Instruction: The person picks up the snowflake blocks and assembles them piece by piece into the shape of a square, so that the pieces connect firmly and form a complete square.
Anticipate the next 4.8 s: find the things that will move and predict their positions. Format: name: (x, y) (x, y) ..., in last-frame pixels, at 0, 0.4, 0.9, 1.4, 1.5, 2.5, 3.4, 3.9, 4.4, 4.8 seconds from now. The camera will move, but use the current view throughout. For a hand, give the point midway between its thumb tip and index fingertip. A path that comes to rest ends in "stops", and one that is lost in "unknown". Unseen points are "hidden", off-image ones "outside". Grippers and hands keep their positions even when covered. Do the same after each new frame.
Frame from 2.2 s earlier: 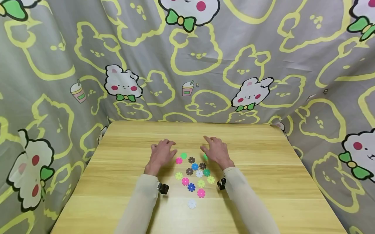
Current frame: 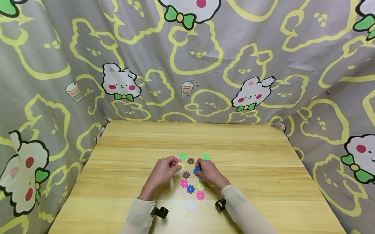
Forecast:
light blue snowflake block: (197, 170) (195, 161) (192, 162) (190, 163) (190, 163) (182, 159) (184, 158) (186, 158) (187, 160) (189, 161)
white snowflake block: (201, 177) (201, 177) (201, 177) (201, 177) (201, 177) (201, 177) (202, 176) (199, 160) stops
left hand: (181, 167) (181, 162) (184, 163) (185, 163) (185, 163) (176, 158) (179, 158) (180, 158) (181, 159) (183, 159)
right hand: (195, 173) (193, 164) (190, 165) (191, 164) (191, 164) (198, 171) (201, 179) (199, 162) (197, 158) (198, 157)

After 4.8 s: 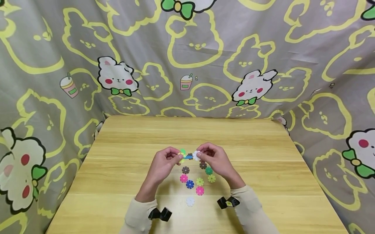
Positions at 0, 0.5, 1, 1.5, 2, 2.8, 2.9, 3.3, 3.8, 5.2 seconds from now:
yellow snowflake block: (181, 157) (182, 157) (180, 157) (181, 157) (182, 157) (174, 158) (173, 158) (173, 157) (172, 158) (175, 160)
white snowflake block: (196, 155) (196, 157) (195, 157) (195, 157) (194, 155) (188, 156) (188, 156) (187, 156) (186, 157) (188, 159)
brown snowflake block: (203, 165) (203, 165) (203, 165) (203, 165) (203, 165) (203, 165) (203, 165) (203, 165) (204, 163) (194, 157)
right hand: (197, 154) (196, 155) (195, 155) (195, 157) (195, 155) (200, 159) (204, 163) (204, 167) (204, 166) (195, 161)

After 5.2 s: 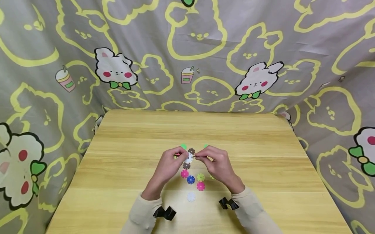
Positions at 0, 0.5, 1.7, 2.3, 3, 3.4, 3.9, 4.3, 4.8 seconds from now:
dark green snowflake block: hidden hidden (213, 166) (205, 156) (201, 153) stops
right hand: (196, 159) (194, 159) (213, 169) (205, 159) (201, 153) (201, 154) (202, 153) (200, 155) (199, 154)

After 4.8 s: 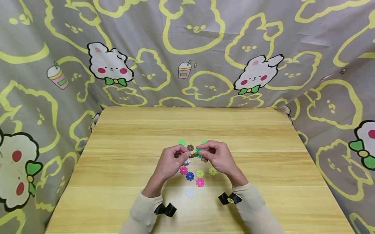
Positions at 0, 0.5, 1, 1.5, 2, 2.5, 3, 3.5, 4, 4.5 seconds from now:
yellow snowflake block: hidden hidden hidden (176, 172) (175, 171) (176, 173) (176, 176) (177, 176) (180, 178) (182, 180)
white snowflake block: (187, 161) (184, 156) (181, 152) (179, 156) (178, 156) (179, 158) (179, 160) (179, 160) (182, 162) (185, 163)
brown snowflake block: (193, 155) (188, 153) (184, 151) (180, 149) (179, 151) (179, 152) (180, 153) (179, 153) hidden hidden
dark green snowflake block: (199, 153) (198, 150) (192, 142) (180, 141) (179, 140) (180, 143) (181, 144) (180, 145) (181, 146) (184, 148)
yellow snowflake block: (212, 171) (212, 171) (212, 171) (212, 171) (212, 171) (213, 171) (208, 160) (201, 149) (190, 148) (190, 149)
left hand: (190, 156) (193, 155) (191, 147) (180, 143) (178, 139) (179, 143) (180, 143) (178, 144) (182, 147) (185, 149)
right hand: (198, 152) (198, 147) (203, 150) (210, 168) (211, 172) (213, 174) (207, 163) (202, 151) (190, 151) (191, 151)

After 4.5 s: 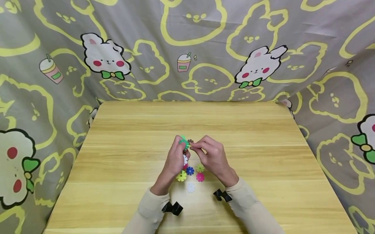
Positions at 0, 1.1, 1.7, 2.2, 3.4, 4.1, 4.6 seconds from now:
dark green snowflake block: (184, 144) (177, 140) (176, 141) (179, 143) stops
yellow snowflake block: (200, 168) (200, 168) (203, 168) (198, 143) (196, 144) stops
right hand: (191, 148) (196, 162) (200, 171) (197, 142) (196, 142) stops

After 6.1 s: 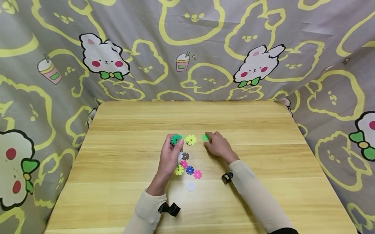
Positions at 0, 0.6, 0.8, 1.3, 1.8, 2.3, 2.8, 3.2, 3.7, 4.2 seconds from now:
yellow snowflake block: (179, 170) (178, 170) (177, 171) (178, 173) (181, 173) (176, 173) (179, 175) stops
light green snowflake block: (205, 138) (206, 140) (202, 137) (201, 141) (200, 142) (198, 146) (199, 145) (199, 146) stops
left hand: (183, 140) (181, 139) (180, 139) (183, 140) (184, 142) (182, 142) (185, 144) stops
right hand: (206, 138) (205, 140) (202, 139) (200, 143) (201, 144) (198, 148) (200, 145) (201, 147) (202, 148) (199, 149)

